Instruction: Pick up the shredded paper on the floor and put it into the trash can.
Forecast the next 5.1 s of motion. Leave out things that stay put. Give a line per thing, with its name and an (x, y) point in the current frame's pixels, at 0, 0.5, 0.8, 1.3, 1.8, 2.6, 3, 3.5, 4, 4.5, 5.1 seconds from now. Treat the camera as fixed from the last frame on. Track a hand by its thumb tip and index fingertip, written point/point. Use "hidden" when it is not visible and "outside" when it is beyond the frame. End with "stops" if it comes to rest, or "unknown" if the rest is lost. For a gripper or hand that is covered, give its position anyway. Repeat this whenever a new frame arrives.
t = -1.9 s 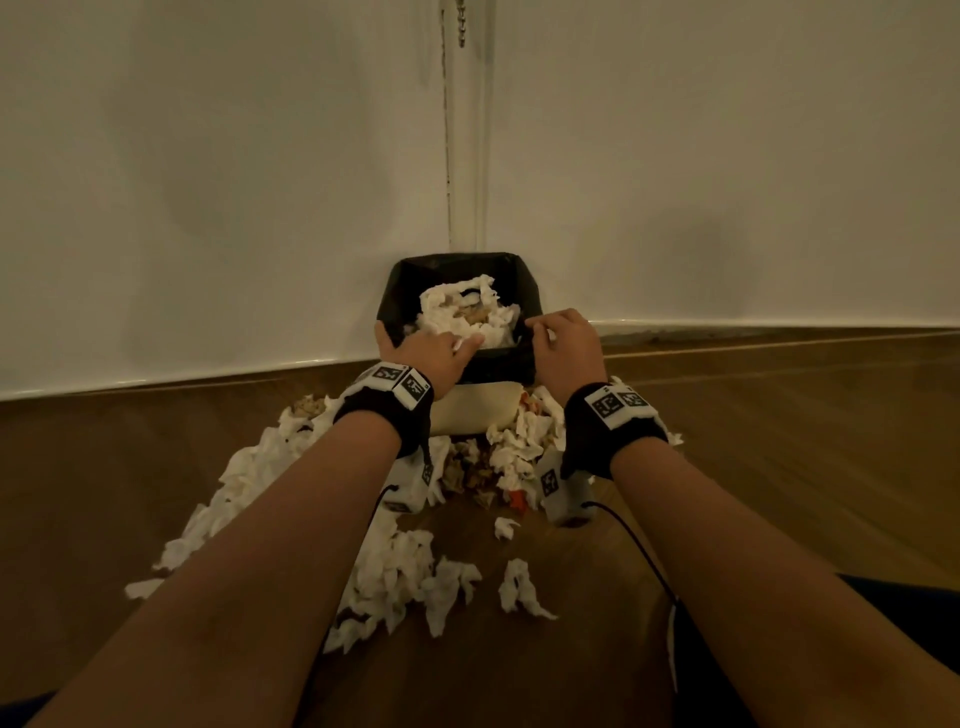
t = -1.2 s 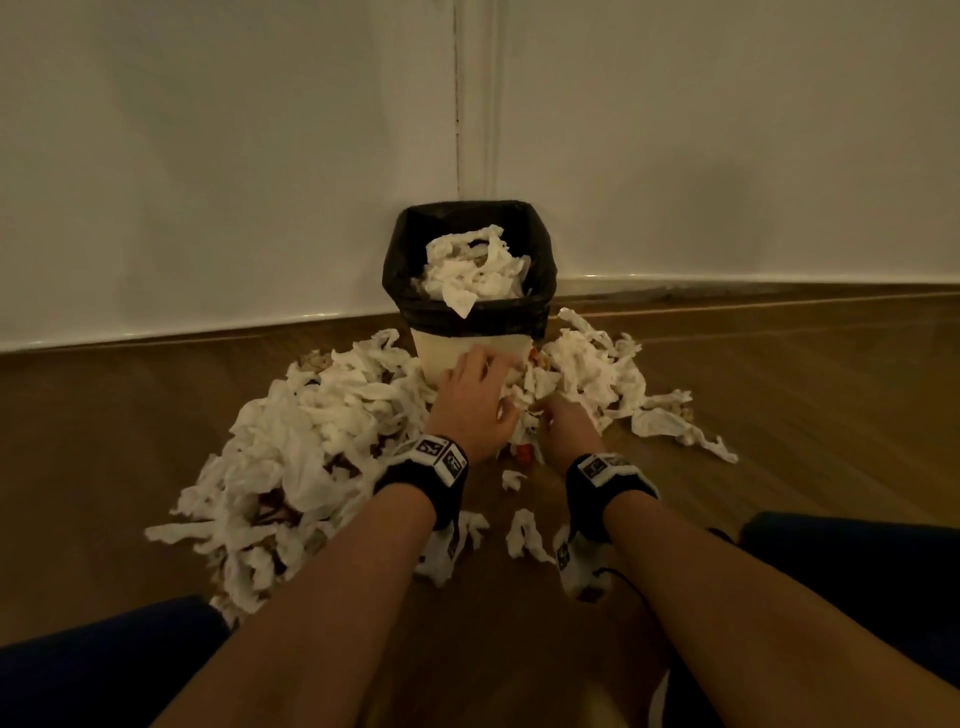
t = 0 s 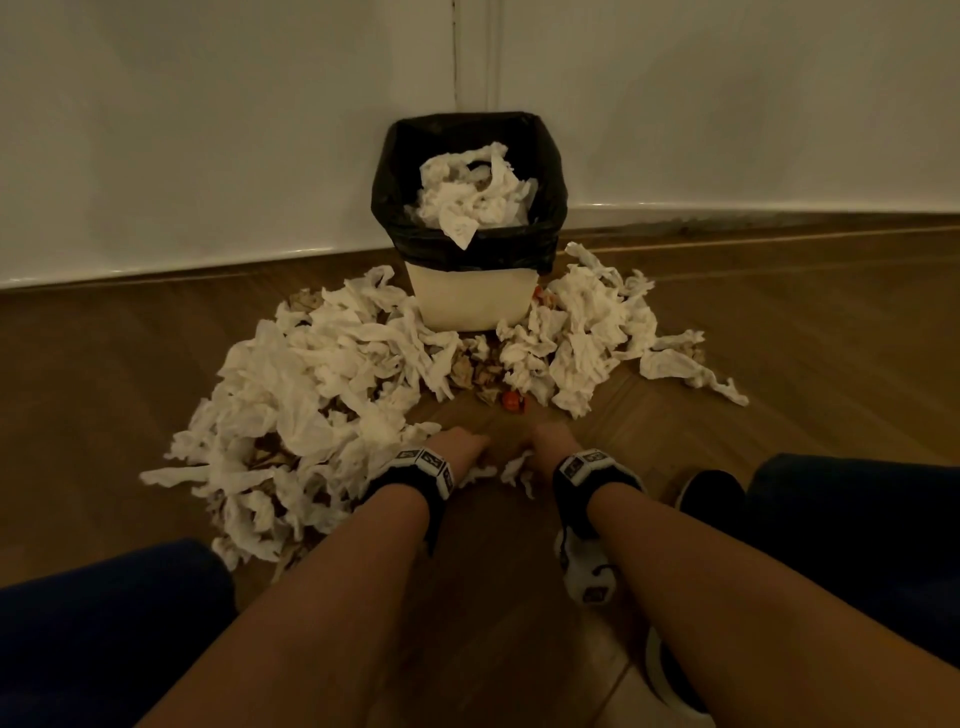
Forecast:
twisted white paper scrap: (518, 470) (536, 431) (535, 435) hidden hidden hidden hidden hidden hidden hidden hidden
torn white paper piece: (478, 473) (476, 416) hidden hidden hidden hidden hidden hidden hidden hidden hidden
left hand: (481, 459)/(483, 448) (481, 439)/(473, 445) (501, 420)/(468, 451) (475, 402)/(491, 377) (458, 183)/(452, 172) (463, 210)/(456, 176) (460, 210)/(458, 213) (478, 207)/(464, 236) (565, 265)/(574, 260) (515, 412)/(527, 395) (490, 418)/(503, 402)
right hand: (527, 454)/(525, 451) (531, 415)/(533, 427) (522, 408)/(526, 429) (519, 416)/(512, 425) (579, 121)/(569, 139) (509, 208)/(503, 202) (469, 260)/(483, 238) (483, 244)/(486, 245) (658, 186)/(632, 192) (598, 351)/(581, 344) (553, 399)/(558, 362)

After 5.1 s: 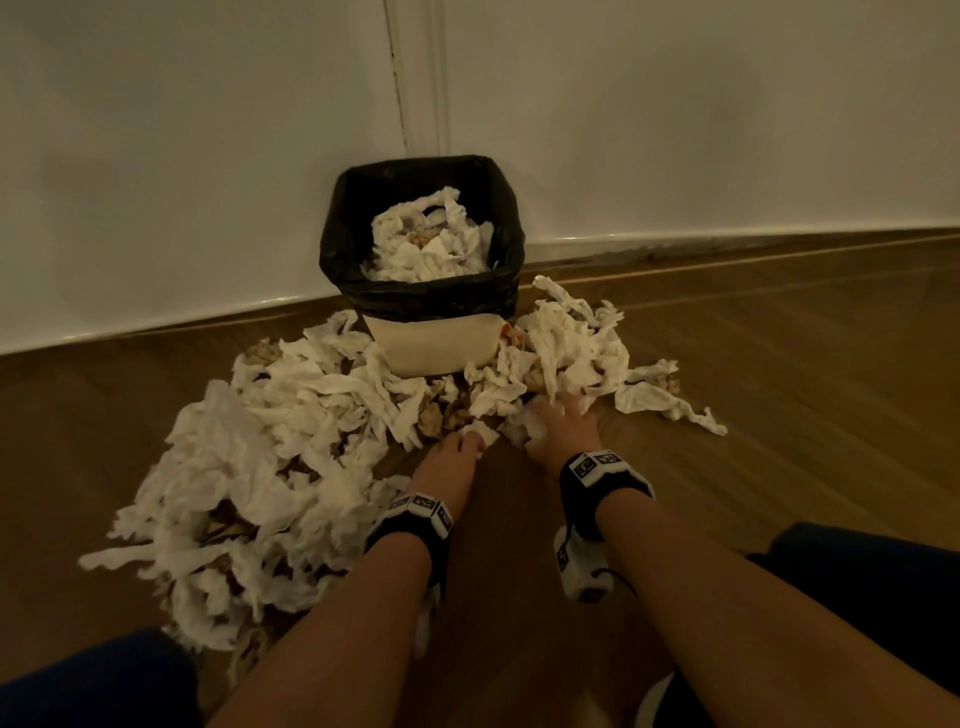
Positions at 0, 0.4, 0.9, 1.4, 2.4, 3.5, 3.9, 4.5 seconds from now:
red crumpled scrap: hidden hidden hidden hidden hidden hidden (423, 248) (398, 275)
crumpled white paper strip: (533, 425) (562, 410) (558, 420) (560, 428) (551, 447) (470, 182) hidden hidden
left hand: (462, 467)/(475, 448) (448, 464)/(469, 437) (439, 467)/(462, 438) (441, 464)/(457, 438) (414, 424)/(426, 408) (399, 196)/(410, 187) (419, 253)/(419, 279) (310, 281)/(333, 268)
right hand: (527, 443)/(530, 402) (556, 416)/(550, 403) (564, 428)/(551, 430) (559, 394)/(548, 420) (537, 435)/(521, 432) (480, 159)/(444, 150) (446, 254)/(443, 248) (404, 256)/(398, 250)

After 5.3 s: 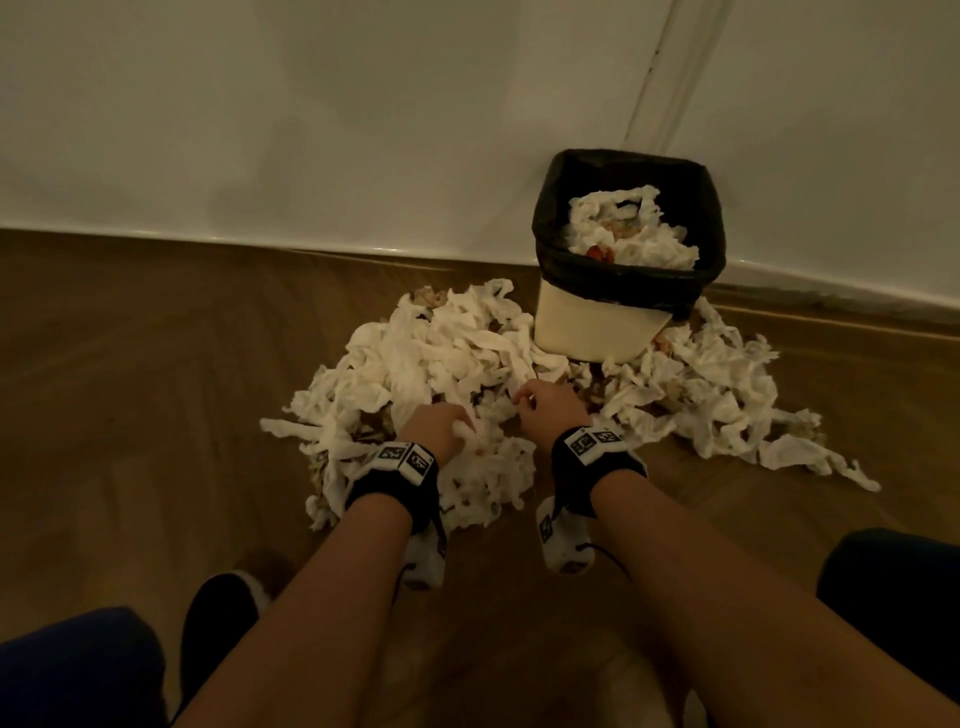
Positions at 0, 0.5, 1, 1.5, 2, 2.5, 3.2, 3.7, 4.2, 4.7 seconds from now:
bunch of white shredded paper: (462, 432) (404, 363) (414, 373) (427, 376) (441, 362) (426, 355) (466, 297) (523, 313) (483, 301) (502, 288)
small white paper wad: hidden hidden (525, 481) (576, 436) (566, 423) (529, 425) (551, 334) (556, 327) (583, 359) (601, 301)
left hand: (460, 433)/(469, 425) (434, 351)/(428, 364) (441, 355)/(447, 365) (437, 386)/(452, 369) (433, 305)/(455, 315) (391, 302)/(419, 335) (447, 282)/(458, 265) (523, 288)/(569, 327) (481, 295)/(481, 271) (496, 277)/(507, 268)
right hand: (523, 394)/(514, 403) (524, 460)/(513, 435) (526, 468)/(529, 464) (583, 411)/(556, 413) (566, 408)/(548, 418) (529, 412)/(522, 432) (516, 331)/(509, 339) (512, 326)/(508, 333) (560, 338)/(538, 360) (602, 300)/(601, 284)

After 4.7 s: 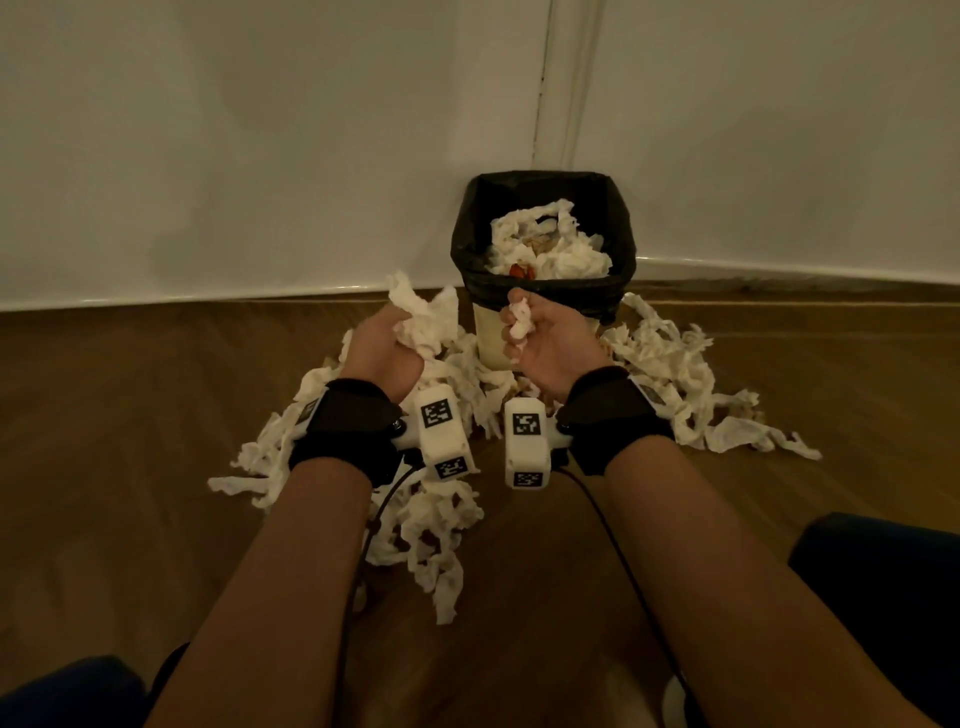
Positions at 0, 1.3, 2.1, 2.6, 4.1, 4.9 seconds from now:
bunch of white shredded paper: (426, 317) (534, 247) (541, 273) stops
clump of white paper shreds: hidden hidden hidden (421, 455) (343, 414) (384, 384)
left hand: (417, 307)/(429, 296) (535, 270)/(523, 255) (428, 335)/(447, 320) (423, 466)/(417, 435) (337, 420)/(347, 395) (399, 399)/(398, 384)
right hand: (522, 317)/(515, 302) (538, 305)/(544, 292) (488, 357)/(508, 290) (465, 427)/(463, 410) (515, 444)/(505, 454) (506, 438)/(494, 444)

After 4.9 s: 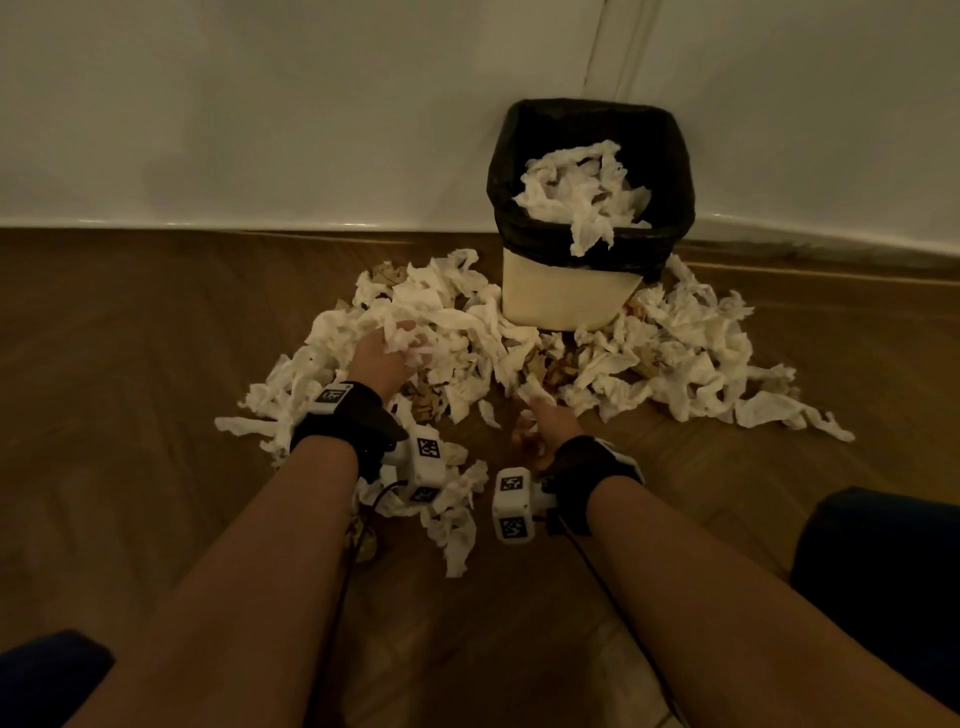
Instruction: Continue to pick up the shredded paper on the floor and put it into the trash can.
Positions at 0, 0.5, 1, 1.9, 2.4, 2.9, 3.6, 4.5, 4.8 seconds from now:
clump of white paper shreds: (402, 332) (381, 271) (536, 87) (586, 194) hidden hidden hidden hidden hidden
curled white paper strip: (534, 392) (493, 331) (690, 63) (627, 186) hidden hidden hidden hidden hidden
long bunch of white paper shreds: hidden hidden hidden hidden hidden hidden hidden (432, 473) (406, 395)
left hand: (418, 349)/(416, 333) (387, 260)/(415, 270) (527, 106)/(541, 57) (583, 209)/(584, 212) unknown
right hand: (527, 397)/(513, 403) (493, 334)/(494, 345) (684, 70)/(686, 77) (650, 188)/(643, 165) (550, 281)/(570, 249) (603, 239)/(614, 224) (525, 141)/(504, 141) (481, 404)/(480, 399) (489, 405)/(489, 405)

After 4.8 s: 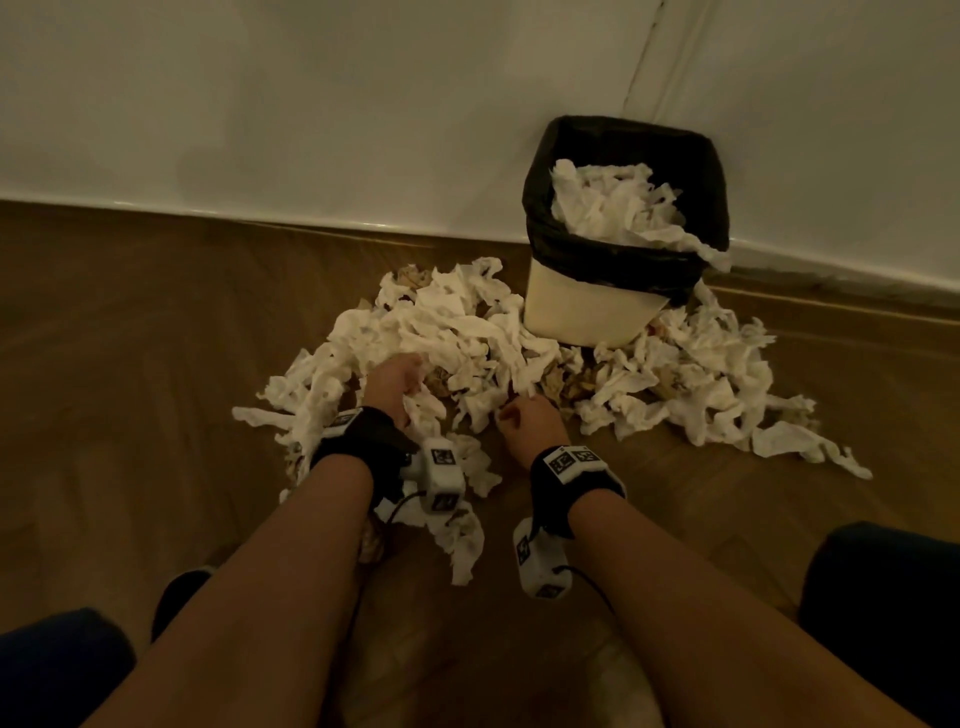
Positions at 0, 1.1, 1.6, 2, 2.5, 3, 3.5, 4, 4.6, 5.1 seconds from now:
long bunch of white paper shreds: (425, 398) (419, 328) (409, 323) (407, 288) (510, 29) (674, 62) (637, 209) (586, 179) stops
long twisted white paper strip: hidden (482, 393) (541, 374) (551, 316) (760, 130) (759, 136) (697, 197) (697, 206) (649, 201) (679, 212)
left hand: (415, 368)/(432, 365) (422, 310)/(398, 278) (405, 305)/(383, 277) (401, 289)/(394, 274) (492, 26)/outside (644, 58)/(657, 32) (647, 145)/(663, 156) (676, 226)/(652, 250) (623, 205)/(626, 204) (473, 426)/(475, 413)
right hand: (506, 414)/(505, 414) (489, 382)/(479, 359) (536, 371)/(540, 366) (552, 291)/(567, 308) (761, 129)/(785, 119) (744, 147)/(748, 143) (731, 166)/(723, 136) (694, 231)/(693, 235) (664, 176)/(666, 180) (509, 358)/(505, 357)

